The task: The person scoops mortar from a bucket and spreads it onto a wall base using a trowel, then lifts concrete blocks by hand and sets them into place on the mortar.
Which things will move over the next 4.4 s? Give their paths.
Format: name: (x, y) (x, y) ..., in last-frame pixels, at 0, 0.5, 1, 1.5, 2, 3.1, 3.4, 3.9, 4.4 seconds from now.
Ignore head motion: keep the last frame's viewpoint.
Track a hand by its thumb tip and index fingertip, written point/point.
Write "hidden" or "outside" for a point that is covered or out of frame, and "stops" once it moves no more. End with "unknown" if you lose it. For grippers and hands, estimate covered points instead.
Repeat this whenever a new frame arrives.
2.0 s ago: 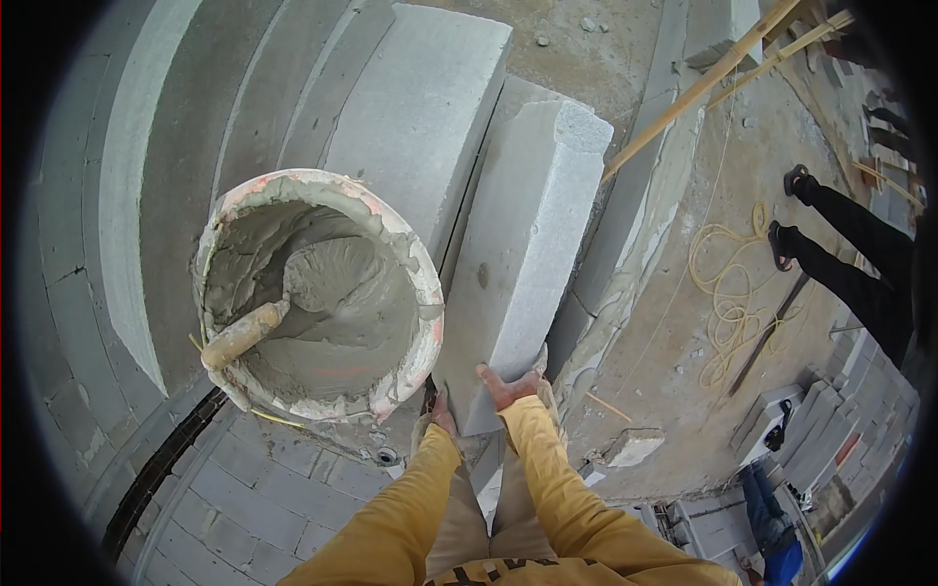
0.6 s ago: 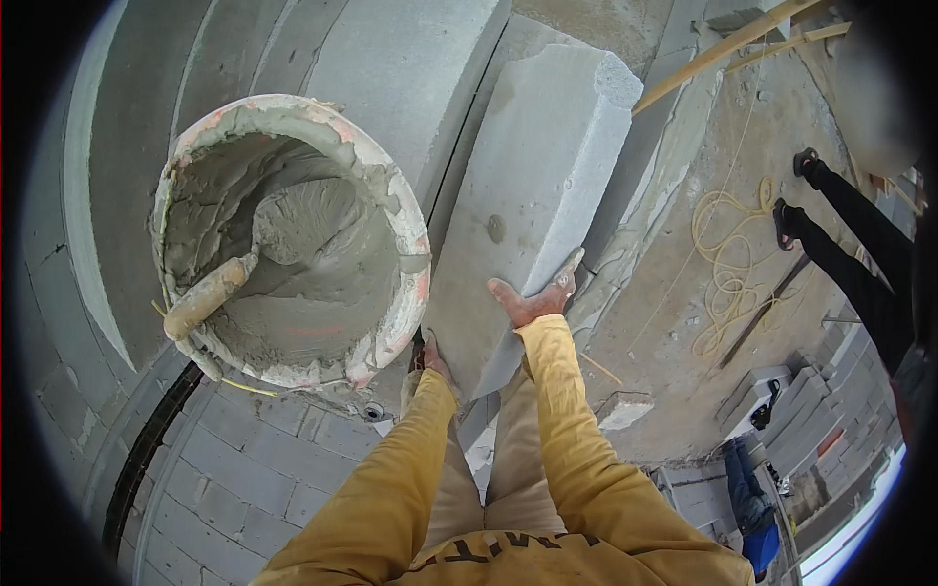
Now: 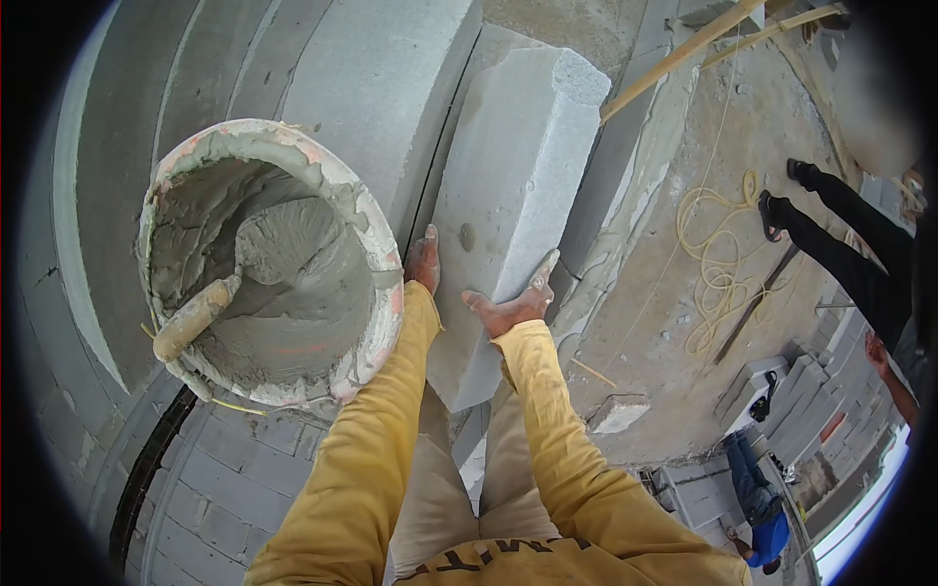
grey concrete block with chipped corner: (513, 217) (538, 280) (705, 317) (777, 319) (758, 199) (725, 131) (722, 135) (715, 147) (700, 163)
left hand: (432, 231)/(424, 235) (452, 263)/(494, 277) (605, 324)/(616, 319) (731, 295)/(690, 294) (515, 333)/(494, 317) (481, 384)/(470, 381) (547, 360)/(530, 350) (655, 308)/(601, 278) (666, 290)/(635, 284)
right hand: (473, 297)/(555, 267) (550, 337)/(617, 272) (689, 496)/(776, 413) (770, 389)/(822, 358) (750, 222)/(790, 215) (714, 128)/(756, 124) (707, 126)/(749, 122) (731, 124)/(755, 139) (725, 154)/(721, 185)

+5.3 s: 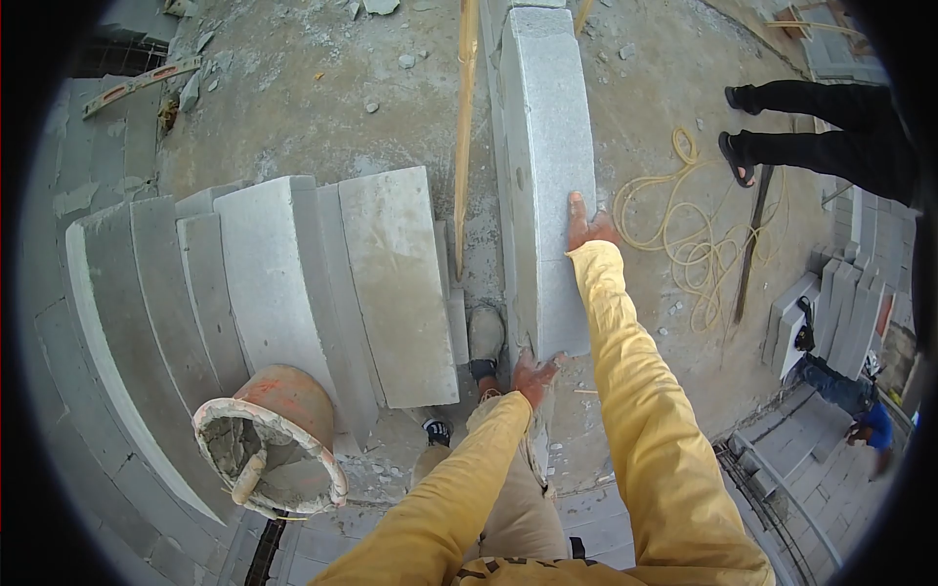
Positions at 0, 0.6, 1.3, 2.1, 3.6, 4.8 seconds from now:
grey concrete block with chipped corner: (550, 176) (554, 174) (564, 189) (565, 192) (567, 226) (569, 211)
left hand: (558, 358)/(549, 344) (555, 358)/(529, 337) (562, 336)/(526, 307) (553, 339)/(533, 312) (553, 378)/(527, 337) (526, 348)/(516, 335)
right hand: (572, 197)/(598, 210) (571, 196)/(592, 216) (585, 283)/(597, 271) stops

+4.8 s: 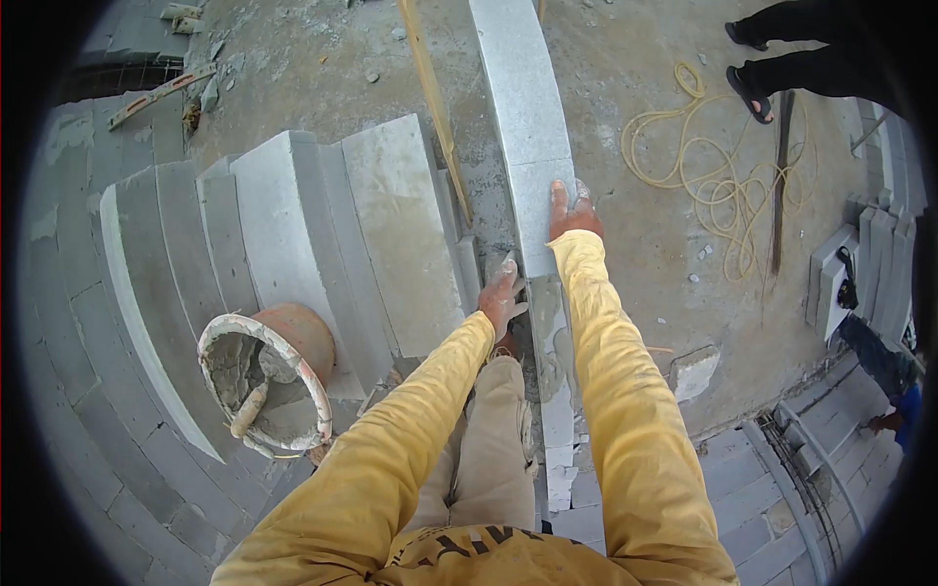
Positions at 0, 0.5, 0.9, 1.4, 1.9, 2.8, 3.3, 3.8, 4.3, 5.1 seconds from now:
grey concrete block with chipped corner: (528, 110) (521, 94) (522, 92) (521, 93) (523, 84) (529, 91) (534, 116) (529, 112) stops
left hand: (513, 263)/(511, 259) (535, 274)/(529, 269) (540, 264)/(530, 263) (539, 266)/(532, 262) (538, 255)/(510, 251) (537, 218)/(503, 207) (535, 232)/(495, 211) (426, 368)/(404, 351) (435, 373)/(426, 362) (441, 384)/(424, 365)
right hand: (559, 185)/(579, 184) (558, 187)/(579, 189) (558, 187)/(577, 185) (559, 187)/(578, 185) (561, 185)/(581, 186) (567, 196)/(600, 188) (596, 280)/(627, 270) (557, 235)/(591, 201) (540, 237)/(582, 206) (538, 234)/(578, 207)

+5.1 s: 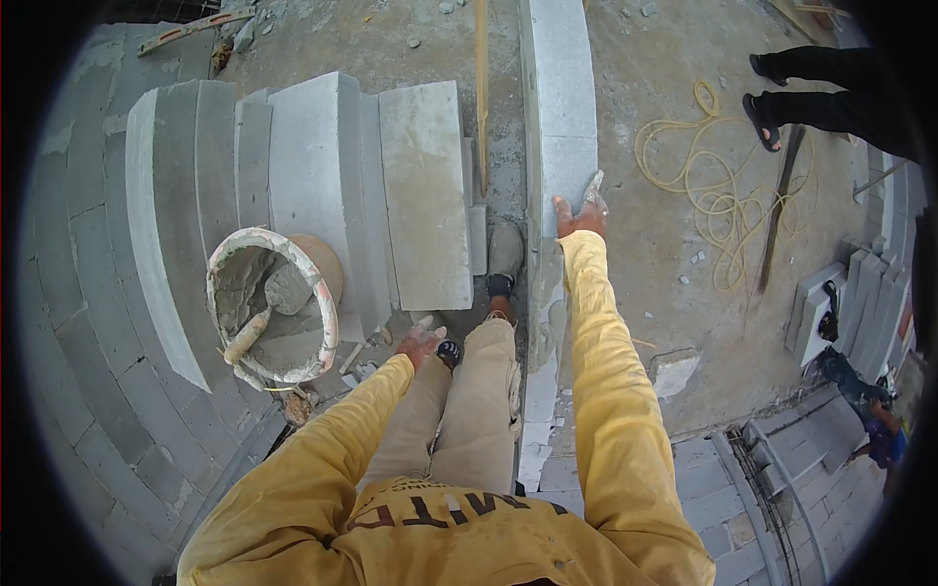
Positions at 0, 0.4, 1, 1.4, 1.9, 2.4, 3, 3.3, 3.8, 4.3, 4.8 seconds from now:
left hand: (442, 334)/(425, 316) (446, 337)/(430, 319) (414, 344)/(402, 328) (403, 392)/(397, 380) (366, 407)/(361, 388) (508, 189)/(477, 153) (568, 113)/(530, 95) stops
right hand: (558, 199)/(595, 183) (557, 200)/(595, 182) (559, 203)/(604, 181) (427, 246)/(456, 216) (395, 286)/(422, 256) (595, 186)/(628, 183) (595, 178)/(588, 198) stops

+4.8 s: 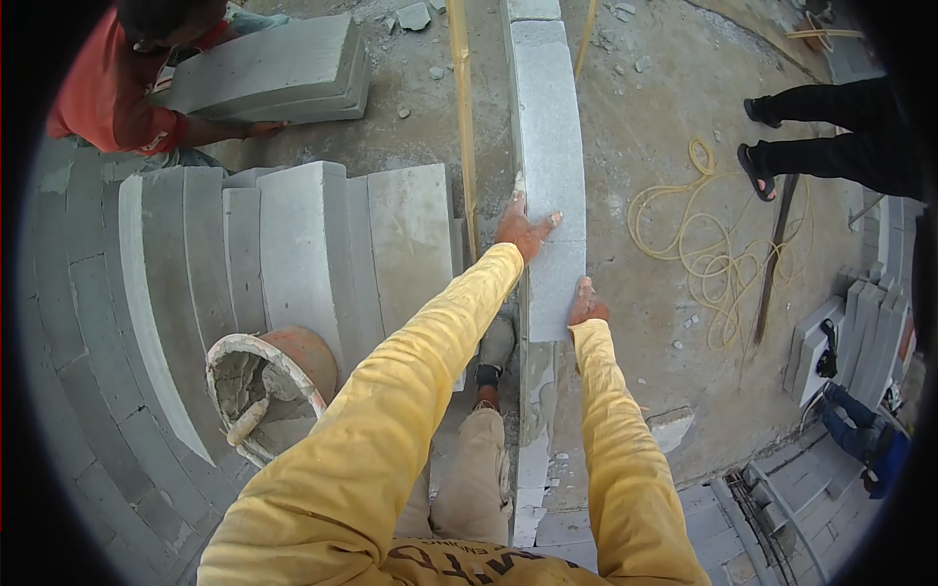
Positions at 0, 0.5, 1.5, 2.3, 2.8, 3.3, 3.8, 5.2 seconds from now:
grey concrete block with chipped corner: (550, 173) (551, 178) (553, 195) stops
wooden-handled trowel: (268, 398) (268, 398) (268, 398) (268, 398) (275, 420) (303, 385) (301, 435) (498, 339)
left hand: (560, 218)/(517, 194) (559, 217)/(518, 194) (413, 460)/(397, 438) (352, 484)/(362, 474) (277, 466)/(292, 451) (235, 446)/(251, 430) (227, 447)/(240, 428) (219, 415)/(217, 387)
right hand: (583, 277)/(578, 299) (582, 276)/(581, 295) (592, 282)/(622, 275) (254, 407)/(273, 398) (255, 424)/(274, 407) (303, 418)/(313, 399) (313, 476)/(330, 458) (464, 319)/(484, 337)

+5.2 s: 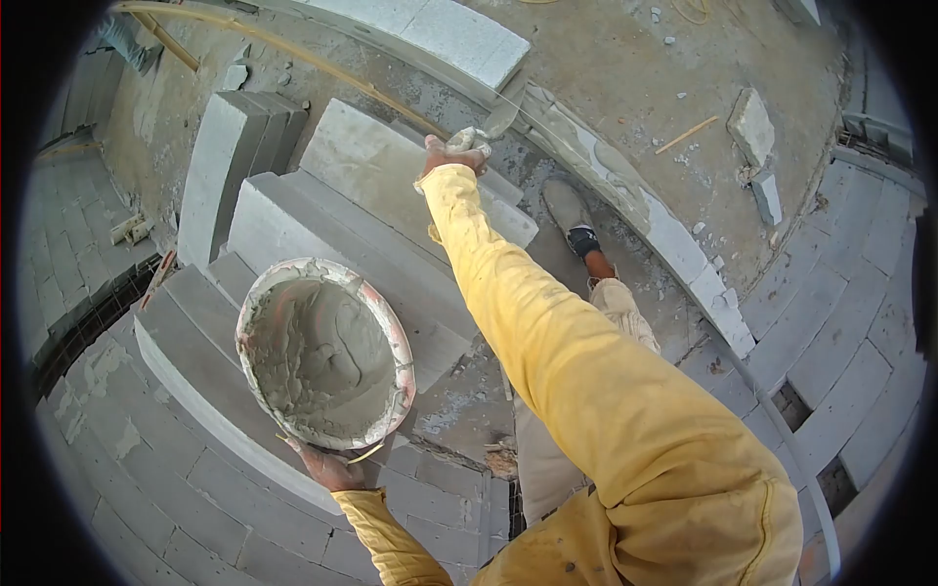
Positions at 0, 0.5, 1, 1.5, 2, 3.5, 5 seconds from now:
wooden-handled trowel: (484, 133) (467, 178) (489, 112) (515, 182) (485, 134) (413, 77) (519, 196)
left hand: (301, 439)/(291, 418) (316, 436)/(290, 422) (304, 442)/(295, 421) (310, 441)/(292, 420) (295, 439)/(296, 413) (287, 447)/(296, 419) (308, 447)/(311, 424)
right hand: (429, 142)/(471, 144) (402, 200)/(448, 191) (427, 131)/(470, 130) (498, 208)/(529, 192) (476, 169)/(500, 145) (397, 103)/(417, 87) (496, 218)/(510, 208)

